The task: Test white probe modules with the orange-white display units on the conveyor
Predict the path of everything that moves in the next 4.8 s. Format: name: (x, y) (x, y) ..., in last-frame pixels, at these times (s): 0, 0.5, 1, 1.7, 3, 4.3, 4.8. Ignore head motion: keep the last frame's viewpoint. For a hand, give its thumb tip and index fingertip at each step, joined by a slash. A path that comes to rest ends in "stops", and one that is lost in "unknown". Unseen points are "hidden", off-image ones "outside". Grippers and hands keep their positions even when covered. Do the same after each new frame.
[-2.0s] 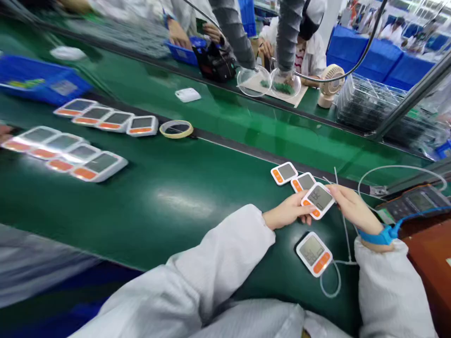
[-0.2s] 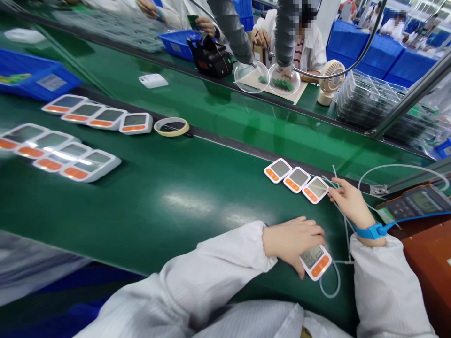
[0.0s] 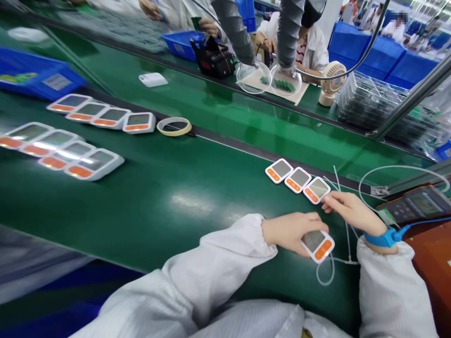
orange-white display unit: (317, 190) (317, 190) (317, 190) (317, 190) (319, 195) (321, 184) (315, 166)
orange-white display unit: (318, 244) (315, 197) (309, 191) (251, 150) (270, 163) (303, 115) (303, 115)
orange-white display unit: (279, 170) (279, 170) (279, 170) (279, 170) (288, 173) (319, 121) (319, 121)
orange-white display unit: (298, 179) (298, 179) (298, 179) (298, 179) (298, 179) (300, 172) (291, 157)
translucent air tube: (326, 283) (321, 244) (310, 247) (291, 259) stops
left hand: (313, 260)/(328, 236) (315, 197)/(317, 195) (311, 201)/(316, 184) (248, 151)/(249, 144) (283, 186)/(282, 165) (317, 206)/(311, 177) (308, 179)/(307, 161)
right hand: (324, 198)/(320, 205) (324, 190)/(314, 188) (317, 196)/(316, 203) (326, 197)/(327, 195) (317, 186)/(315, 185) (323, 185)/(316, 181) (318, 188)/(312, 185)

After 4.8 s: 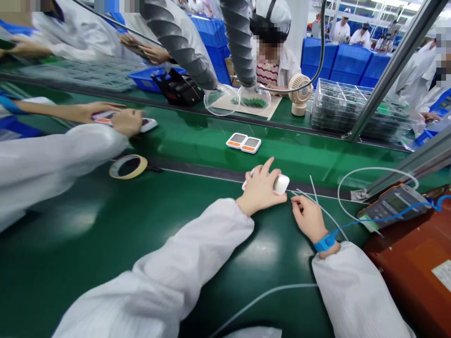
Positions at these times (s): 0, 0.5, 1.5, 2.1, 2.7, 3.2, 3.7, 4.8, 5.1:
orange-white display unit: (280, 184) (289, 147) (168, 166) stops
orange-white display unit: (252, 179) (271, 144) (116, 181) stops
translucent air tube: (314, 190) (314, 190) (314, 190) (314, 190) (314, 190) (314, 190) (314, 190) (314, 190) (344, 246)
translucent air tube: hidden hidden hidden hidden (305, 200) (297, 219) (273, 257) (258, 289) (258, 289)
translucent air tube: hidden hidden hidden hidden (298, 200) (289, 225) (274, 241) (254, 293) (254, 293)
left hand: (284, 195)/(281, 176) (296, 154)/(290, 141) (286, 201)/(285, 186) (286, 208)/(286, 194) (280, 217)/(282, 206) (281, 214)/(283, 204) (267, 197)/(274, 196) (263, 195)/(269, 195) (244, 199)/(247, 188)
right hand: (296, 204)/(290, 201) (295, 205)/(289, 202) (293, 205)/(289, 202) (293, 210)/(289, 205) (294, 226)/(293, 213) (308, 242)/(310, 243) (300, 243)/(300, 247) (298, 237)/(297, 226) (307, 230)/(305, 225)

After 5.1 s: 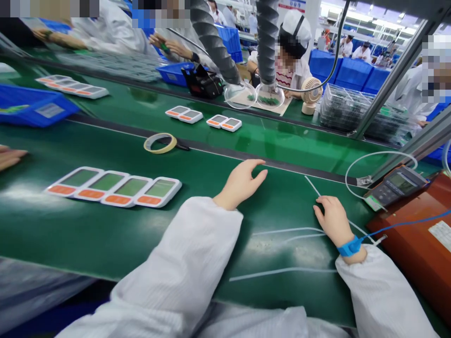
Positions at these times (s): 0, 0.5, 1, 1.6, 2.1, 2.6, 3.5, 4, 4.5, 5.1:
orange-white display unit: (158, 192) (165, 188) (270, 181) (299, 199) (298, 199) (299, 200) (299, 202) (299, 202) (296, 199) (307, 198)
left hand: (266, 173)/(267, 165) (209, 196)/(199, 182) (271, 183)/(270, 176) (302, 195)/(310, 190) (303, 196)/(311, 191) (306, 197)/(314, 193) (306, 198)/(314, 193) (306, 200)/(314, 193) (303, 195)/(306, 185) (312, 206)/(308, 186)
right hand: (316, 207)/(314, 204) (308, 211)/(300, 212) (297, 214)/(300, 218) (314, 210)/(311, 208) (317, 208)/(311, 203) (311, 209)/(311, 210) (311, 209)/(310, 211) (311, 209)/(310, 212) (312, 209)/(309, 205) (318, 205)/(321, 189)

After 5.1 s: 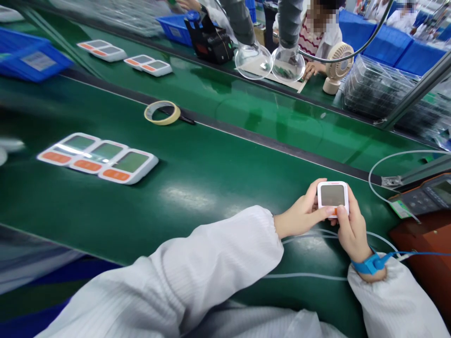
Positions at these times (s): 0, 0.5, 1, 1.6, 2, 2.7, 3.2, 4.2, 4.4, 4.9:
orange-white display unit: (333, 199) (334, 200) (333, 199) (332, 199) (332, 199) (332, 199) (332, 199) (334, 196) (350, 190) (353, 181)
translucent air tube: (381, 238) (381, 238) (382, 239) (381, 238) (382, 238) (382, 238) (383, 239) (385, 244) (389, 235) (384, 219)
left hand: (335, 208)/(330, 181) (336, 213)/(329, 182) (336, 212)/(328, 181) (336, 211)/(328, 181) (336, 212)/(328, 182) (337, 212)/(328, 182) (336, 212)/(329, 182) (333, 212)/(326, 178) (330, 215)/(331, 185) (328, 210)/(334, 198)
right hand: (340, 206)/(343, 186) (341, 205)/(342, 187) (338, 205)/(340, 186) (337, 204)/(339, 186) (337, 204)/(338, 186) (337, 204)/(338, 186) (337, 204)/(338, 186) (339, 204)/(347, 187) (354, 197)/(356, 186) (333, 206)/(329, 201)

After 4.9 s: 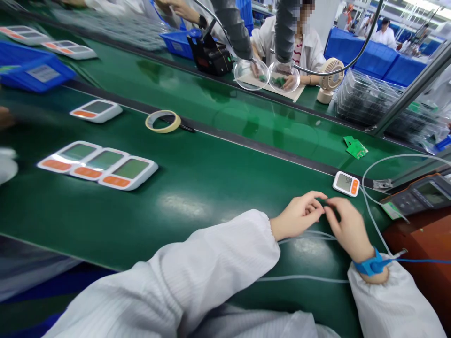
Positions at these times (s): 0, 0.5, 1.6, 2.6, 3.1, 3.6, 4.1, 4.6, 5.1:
orange-white display unit: (128, 173) (128, 173) (316, 205) (315, 209) stops
translucent air tube: (304, 237) (294, 235) (343, 215) (339, 223) (338, 223) (339, 227) (335, 232) (336, 227) (334, 225)
left hand: (323, 213)/(328, 201) (210, 166)/(203, 153) (321, 196)/(323, 190) (325, 204)/(325, 196) stops
right hand: (327, 208)/(324, 204) (301, 230)/(303, 235) (335, 209)/(334, 205) (326, 215)/(322, 213) (325, 215)/(325, 212) (325, 216)/(324, 218) (326, 217)/(323, 220) (324, 217)/(324, 217) (323, 216)/(322, 220)

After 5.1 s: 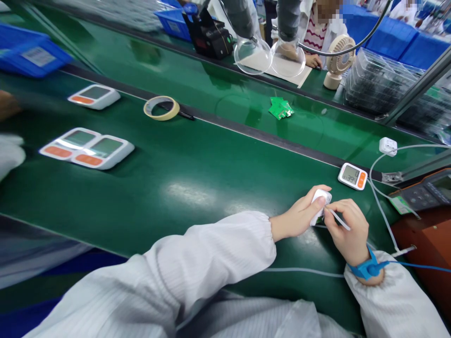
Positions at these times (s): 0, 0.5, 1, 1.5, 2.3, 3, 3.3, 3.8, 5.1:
orange-white display unit: (320, 206) (318, 205) (307, 191) (327, 197) stops
translucent air tube: (340, 220) (340, 216) (341, 191) (348, 192) stops
left hand: (327, 195)/(331, 191) (325, 193)/(328, 189) (304, 175)/(310, 171) (331, 203)/(325, 178) (329, 214)/(327, 182) stops
right hand: (327, 209)/(325, 213) (325, 208)/(324, 212) (317, 217)/(319, 197) (334, 201)/(329, 193) (333, 199)/(328, 208) (333, 199)/(328, 206) (332, 199)/(327, 206) (332, 199)/(326, 204) (333, 198)/(328, 200)

